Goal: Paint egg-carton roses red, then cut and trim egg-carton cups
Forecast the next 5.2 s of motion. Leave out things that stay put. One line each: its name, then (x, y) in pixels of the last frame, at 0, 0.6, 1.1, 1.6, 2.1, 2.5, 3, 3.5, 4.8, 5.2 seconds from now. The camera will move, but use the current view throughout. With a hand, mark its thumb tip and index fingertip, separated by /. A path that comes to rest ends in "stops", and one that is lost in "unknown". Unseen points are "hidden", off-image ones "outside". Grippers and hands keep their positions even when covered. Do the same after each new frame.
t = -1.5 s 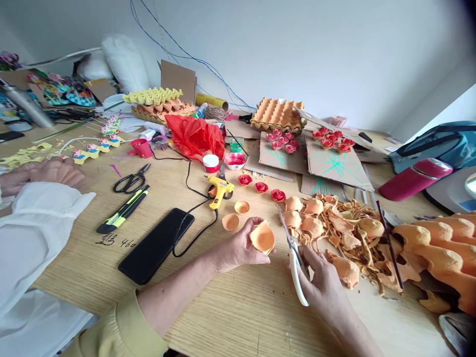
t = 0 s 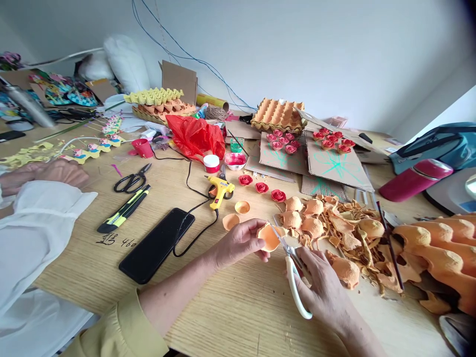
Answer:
orange egg-carton cup: (269, 238) (268, 234) (270, 239) (268, 230) (265, 226) (266, 226) (271, 237) stops
left hand: (270, 242)/(271, 235) (272, 252)/(267, 228) (275, 256)/(270, 232) (266, 233)/(269, 225) (274, 239)/(269, 225) (271, 237)/(267, 223) (271, 250)/(269, 231) (271, 246)/(270, 231) (269, 237)/(272, 230) (275, 253)/(269, 229)
right hand: (287, 267)/(300, 279) (284, 264)/(300, 278) (284, 263)/(298, 279) (284, 261)/(295, 278) (283, 261)/(296, 277) (283, 263)/(294, 276) (284, 263)/(293, 271) (283, 266)/(295, 277) (284, 264)/(297, 281) (284, 262)/(294, 278)

